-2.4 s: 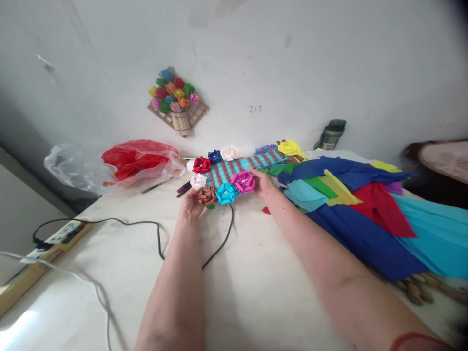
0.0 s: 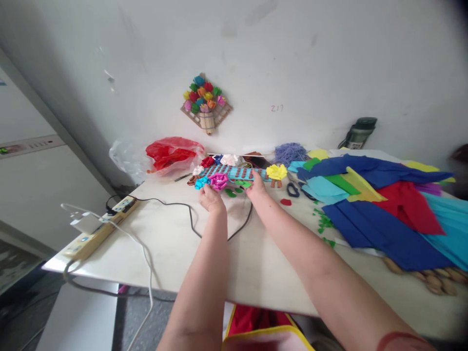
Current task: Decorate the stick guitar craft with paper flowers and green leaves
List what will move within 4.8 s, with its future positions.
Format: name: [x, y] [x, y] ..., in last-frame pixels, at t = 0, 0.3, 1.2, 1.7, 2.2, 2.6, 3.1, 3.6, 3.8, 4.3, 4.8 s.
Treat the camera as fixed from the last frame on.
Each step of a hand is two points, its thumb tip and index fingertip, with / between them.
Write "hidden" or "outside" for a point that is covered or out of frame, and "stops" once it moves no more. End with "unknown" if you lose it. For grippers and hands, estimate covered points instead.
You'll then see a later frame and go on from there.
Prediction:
left hand: [207, 183]/[213, 187] [228, 188]/[232, 191] [235, 189]/[231, 188] [235, 189]/[230, 187] [226, 184]/[229, 183] [230, 186]/[231, 184] [231, 187]/[231, 185] unknown
right hand: [252, 170]/[250, 171] [252, 172]/[250, 172] [252, 173]/[249, 174] [248, 174]/[247, 175] [248, 173]/[248, 179] [245, 182]/[243, 188] [241, 182]/[240, 184] [239, 189]/[237, 189] [237, 187]/[238, 191] [239, 188]/[241, 193] [242, 187]/[242, 190]

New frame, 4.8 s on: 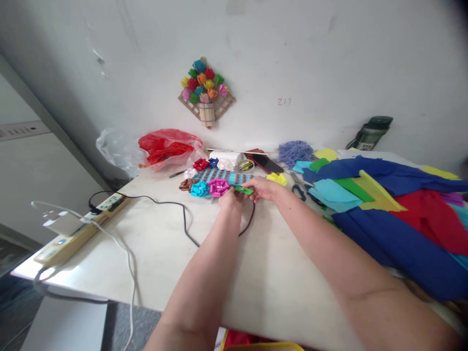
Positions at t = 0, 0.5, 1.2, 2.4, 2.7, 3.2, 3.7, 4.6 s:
right hand: [242, 187]/[242, 192] [246, 194]/[244, 191] [248, 189]/[244, 190] [240, 188]/[239, 190] [237, 189]/[237, 193] [243, 193]/[237, 190] [245, 180]/[249, 183] [244, 184]/[242, 188]

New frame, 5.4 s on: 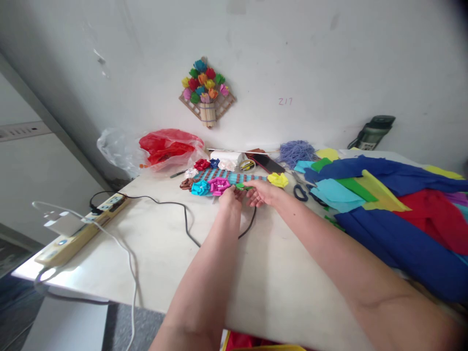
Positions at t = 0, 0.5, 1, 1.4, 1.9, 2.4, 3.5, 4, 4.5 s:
right hand: [243, 185]/[246, 194] [244, 191]/[245, 192] [246, 178]/[250, 188] [241, 192]/[239, 190] [238, 189]/[237, 194] [237, 191]/[237, 192] [253, 173]/[254, 180] [253, 179]/[254, 188] [250, 181]/[251, 190]

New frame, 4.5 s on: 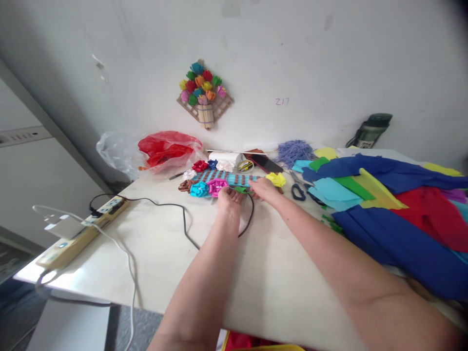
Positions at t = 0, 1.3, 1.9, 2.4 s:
right hand: [248, 181]/[249, 190] [234, 187]/[233, 187] [234, 179]/[233, 181] [237, 195]/[239, 203]

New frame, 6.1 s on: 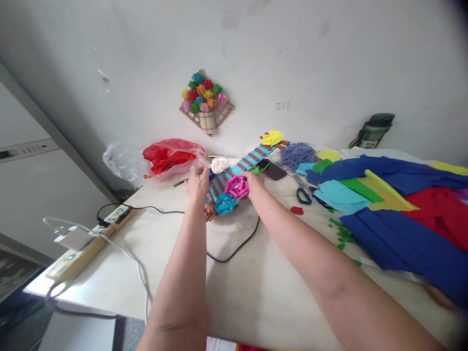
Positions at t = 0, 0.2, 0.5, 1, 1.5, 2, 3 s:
blue striped stick guitar craft with flowers and leaves: [232, 177] [240, 183] [247, 186] [257, 181] [261, 194] [255, 202] [252, 202]
left hand: [207, 167]/[207, 168] [213, 169]/[207, 169] [229, 170]/[220, 168] [225, 158]/[232, 167] [234, 169]/[246, 177] [244, 180]/[248, 185] [242, 184]/[248, 180]
right hand: [240, 175]/[244, 175] [254, 174]/[257, 173] [262, 175]/[267, 174] [271, 166]/[274, 166] [269, 177]/[274, 178] unknown

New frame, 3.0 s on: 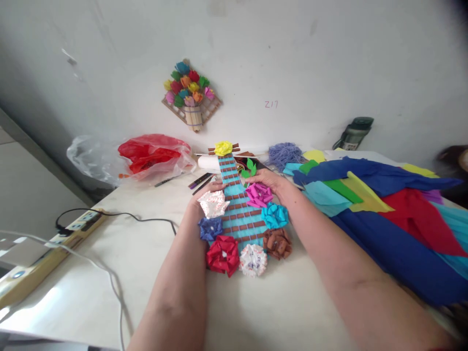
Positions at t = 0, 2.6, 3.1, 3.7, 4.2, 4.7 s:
blue striped stick guitar craft with flowers and leaves: [238, 205] [238, 206] [235, 204] [234, 202] [233, 201] [229, 192]
right hand: [245, 182]/[246, 179] [248, 187]/[251, 187] [247, 184]/[249, 185] [250, 178]/[249, 180] [245, 173]/[247, 183] [253, 160]/[244, 173]

